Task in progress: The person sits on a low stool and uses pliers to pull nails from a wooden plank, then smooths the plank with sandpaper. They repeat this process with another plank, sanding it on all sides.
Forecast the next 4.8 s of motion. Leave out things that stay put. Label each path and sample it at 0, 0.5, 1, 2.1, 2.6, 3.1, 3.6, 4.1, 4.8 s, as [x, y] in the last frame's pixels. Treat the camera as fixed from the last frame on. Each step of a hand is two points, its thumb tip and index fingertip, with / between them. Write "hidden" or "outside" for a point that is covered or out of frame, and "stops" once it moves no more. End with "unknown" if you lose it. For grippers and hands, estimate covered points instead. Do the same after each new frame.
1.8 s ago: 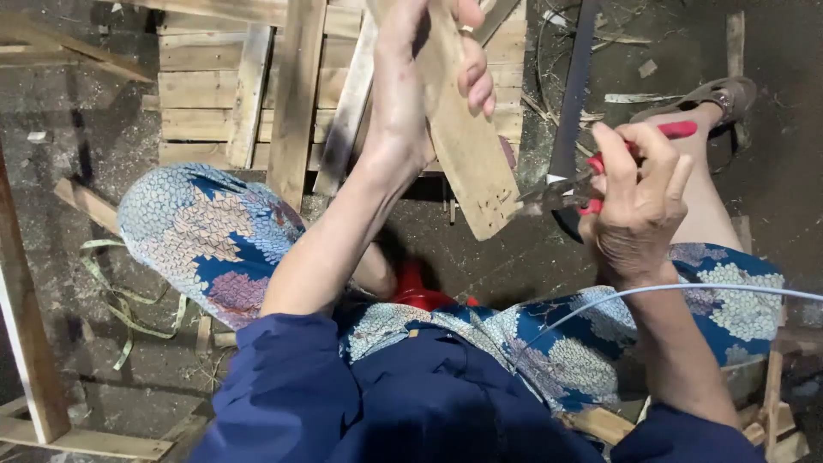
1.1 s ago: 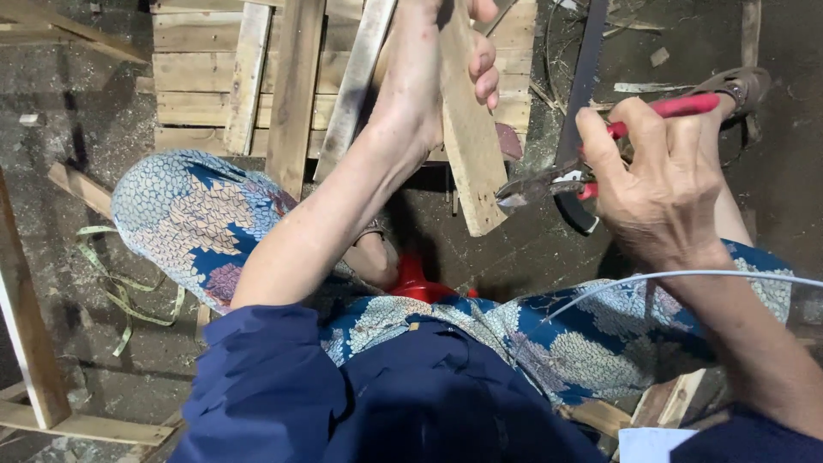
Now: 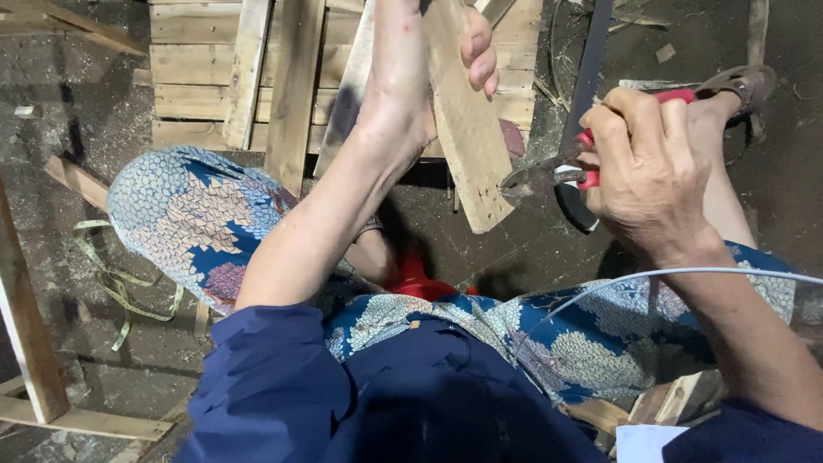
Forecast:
red-handled pliers: [585, 157] [570, 179] [588, 169] [554, 161] [559, 172] [553, 180] [559, 183] [587, 167] [562, 171]
tan plank with nail holes: [463, 103] [451, 103] [439, 98] [340, 67] [461, 104] [461, 113] [462, 111] [448, 100] [370, 77]
left hand: outside/[467, 39] outside/[449, 17] outside/[439, 37] [343, 55]/[429, 20] outside/[487, 7] outside/[497, 42] [435, 7]/[493, 53] [411, 20]/[467, 47] [358, 28]/[397, 58]
right hand: [590, 127]/[593, 116] [592, 159]/[589, 165] [597, 157]/[598, 132] [553, 170]/[556, 148] [570, 175]/[547, 133] [566, 171]/[546, 145] [560, 148]/[555, 155] [586, 119]/[600, 131] [538, 182]/[532, 183]

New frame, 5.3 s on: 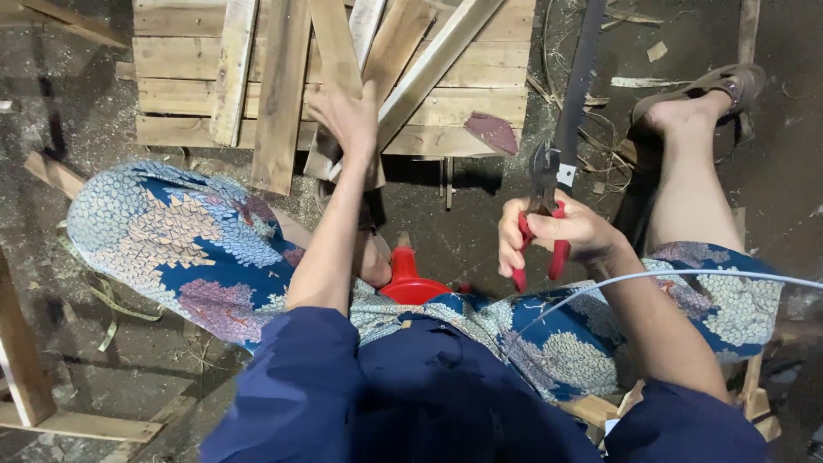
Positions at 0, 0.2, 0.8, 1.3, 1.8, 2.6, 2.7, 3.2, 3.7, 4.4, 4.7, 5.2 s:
red-handled pliers: [541, 212] [541, 220] [485, 249] [491, 250] [469, 268] [540, 175] [541, 175] [608, 159] [617, 124] [579, 115] [565, 120] [561, 117]
tan plank with nail holes: [334, 54] [337, 65] [337, 65] [337, 65] [337, 65] [337, 65] [337, 65] [337, 65] [347, 80] [373, 61] [376, 63] [328, 72]
left hand: [371, 87]/[342, 86] [489, 107]/[490, 92] [481, 193]/[478, 195] [487, 187]/[485, 187] [391, 164]/[396, 165] [239, 252]/[239, 254] [240, 252]/[245, 253] [19, 164]/[54, 180] [349, 154]/[343, 154] [376, 126]/[384, 121] [374, 122]/[384, 116] [326, 141]/[333, 136]
right hand: [525, 227]/[521, 246] [534, 222]/[528, 242] [469, 228]/[464, 248] [476, 227]/[468, 248] [449, 275]/[420, 266] [532, 162]/[508, 154] [532, 166]/[506, 155] [599, 146]/[579, 111] [624, 107]/[603, 97] [589, 91]/[560, 83] [568, 97]/[541, 88] [566, 95]/[539, 85]

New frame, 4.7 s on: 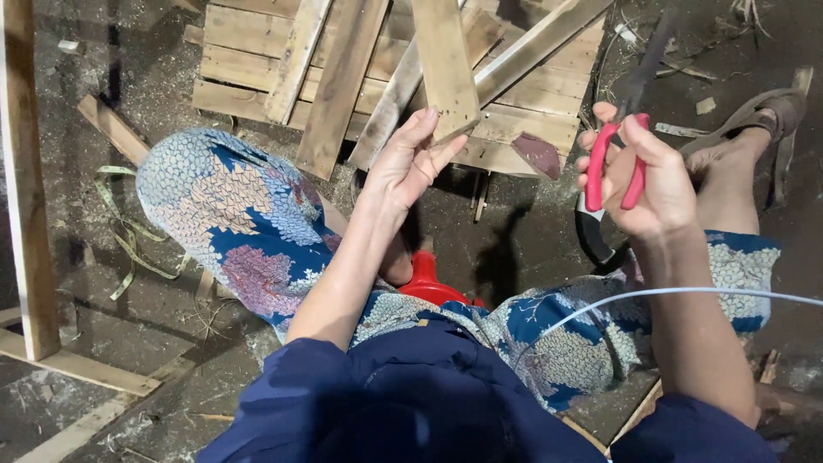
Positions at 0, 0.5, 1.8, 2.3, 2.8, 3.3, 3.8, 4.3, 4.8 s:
red-handled pliers: [622, 141] [620, 138] [754, 139] [740, 142] [713, 144] [704, 147] [700, 150] [702, 142] [694, 151]
tan plank with nail holes: [444, 58] [389, 60] [357, 51] stops
yellowish plank with pale edge: [525, 54] [525, 54] [540, 67] [548, 72] [522, 73] [518, 80] stops
narrow whitish plank: [399, 93] [399, 93] [399, 93] [399, 93] [399, 93] [413, 55] [408, 56] [437, 60] [429, 55]
left hand: [429, 115]/[438, 111] [373, 128]/[380, 124] [439, 116]/[431, 127] [448, 119]/[439, 139] [451, 121]/[447, 120] [416, 119]/[394, 83] [390, 104]/[380, 83] [411, 64]/[427, 65] [419, 91]/[412, 79]
right hand: [631, 119]/[603, 107] [630, 117]/[603, 104] [762, 124]/[750, 98] [750, 124]/[734, 98] [721, 128]/[705, 104] [715, 132]/[697, 107] [709, 135]/[694, 112] [710, 129]/[694, 101] [704, 133]/[688, 110]

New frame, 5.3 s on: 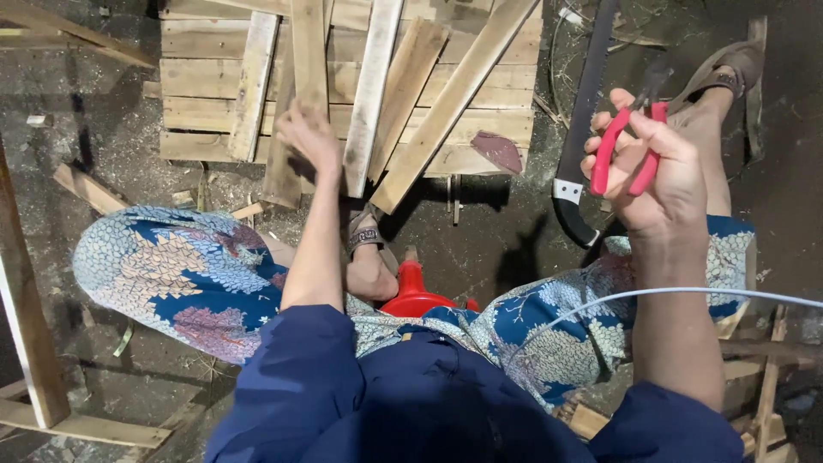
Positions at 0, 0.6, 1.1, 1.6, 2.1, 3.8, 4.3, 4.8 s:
red-handled pliers: [635, 131] [594, 122] [577, 125] [595, 124] [793, 92] [708, 126] [662, 104] [653, 106]
tan plank with nail holes: [310, 64] [340, 70] [285, 98] stops
wide brown plank: [284, 96] [284, 96] [289, 69] [311, 59] [489, 42] [528, 90] [345, 45] [274, 61]
left hand: [314, 107]/[304, 97] [353, 129]/[326, 110] [306, 126]/[289, 134] [287, 99]/[289, 120] [309, 97]/[303, 129] [263, 118]/[272, 113] [262, 148]/[268, 140] [241, 135]/[257, 122]
right hand: [638, 118]/[622, 92] [623, 108]/[610, 86] [619, 112]/[604, 92] [619, 111]/[603, 92] [716, 65]/[710, 61] [742, 69]/[739, 73] [731, 63]/[712, 62] [700, 77]/[686, 69]

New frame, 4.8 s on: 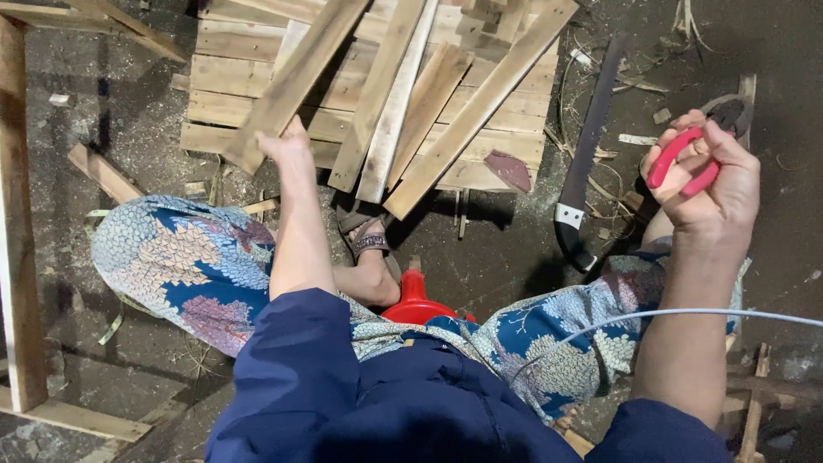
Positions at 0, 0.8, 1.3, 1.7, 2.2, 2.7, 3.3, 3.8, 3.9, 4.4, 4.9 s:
red-handled pliers: [694, 148] [522, 137] [518, 130] stops
yellowish plank with pale edge: [481, 107] [481, 107] [485, 97] [489, 102] [497, 111] [501, 120] [492, 176] [482, 192] [476, 200] [464, 232] [387, 227]
maroon sandpaper piece: [508, 170] [508, 170] [508, 170] [493, 163] [528, 145] [472, 145] [505, 129] [479, 149] [517, 117] [600, 58] [477, 122]
left hand: [257, 134]/[273, 122] [442, 171]/[423, 145] [430, 192]/[406, 156] [446, 188]/[427, 168] [443, 167]/[459, 161] [443, 206]/[451, 162] [414, 262]/[438, 205] [399, 268]/[428, 210] [392, 274]/[424, 214] [376, 294]/[414, 237] [365, 261]/[385, 221]
right hand: [712, 123]/[699, 115] [512, 144]/[524, 121] [514, 113]/[543, 93] [496, 158]/[516, 140] [535, 135]/[544, 134] [496, 151]/[480, 137] [540, 150]/[510, 131] [520, 156]/[494, 121] [545, 140]/[517, 108] [585, 121]/[577, 75] [497, 150]/[474, 122]

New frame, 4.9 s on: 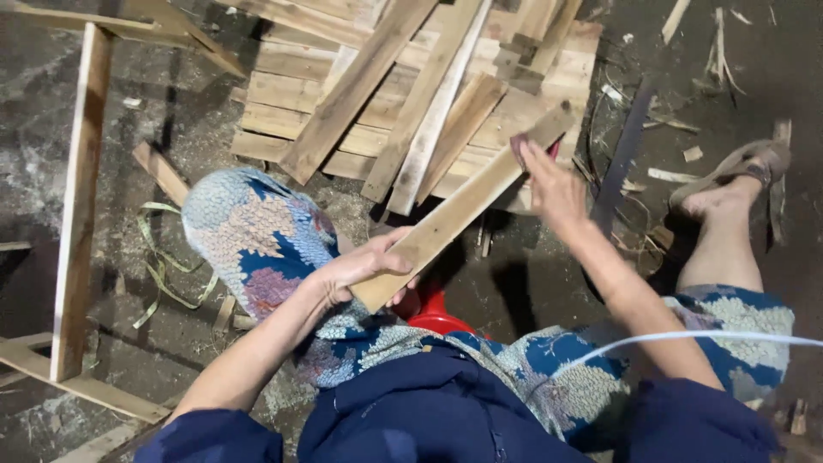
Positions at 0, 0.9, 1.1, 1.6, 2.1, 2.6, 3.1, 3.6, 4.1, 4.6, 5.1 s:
maroon sandpaper piece: [519, 147] [528, 134] [513, 145] [554, 118] [551, 126] [559, 121] [548, 136] [551, 127] [551, 126] [514, 159] [481, 170]
left hand: [409, 263]/[427, 231] [408, 231]/[425, 248] [408, 229]/[426, 245] [408, 236]/[426, 235] [408, 251]/[419, 239] [413, 252]/[426, 236] [414, 253]/[427, 237] [409, 250]/[428, 258] [421, 243]/[433, 287] [413, 243]/[433, 263] [409, 249]/[431, 280]
right hand: [533, 177]/[513, 149] [536, 164]/[521, 142] [540, 182]/[518, 145] [565, 164]/[556, 121] [552, 170]/[546, 127] [565, 160]/[563, 120] [557, 166]/[549, 134] [551, 164]/[548, 131] [546, 165]/[551, 127] [537, 185]/[524, 157] [500, 194]/[492, 166]

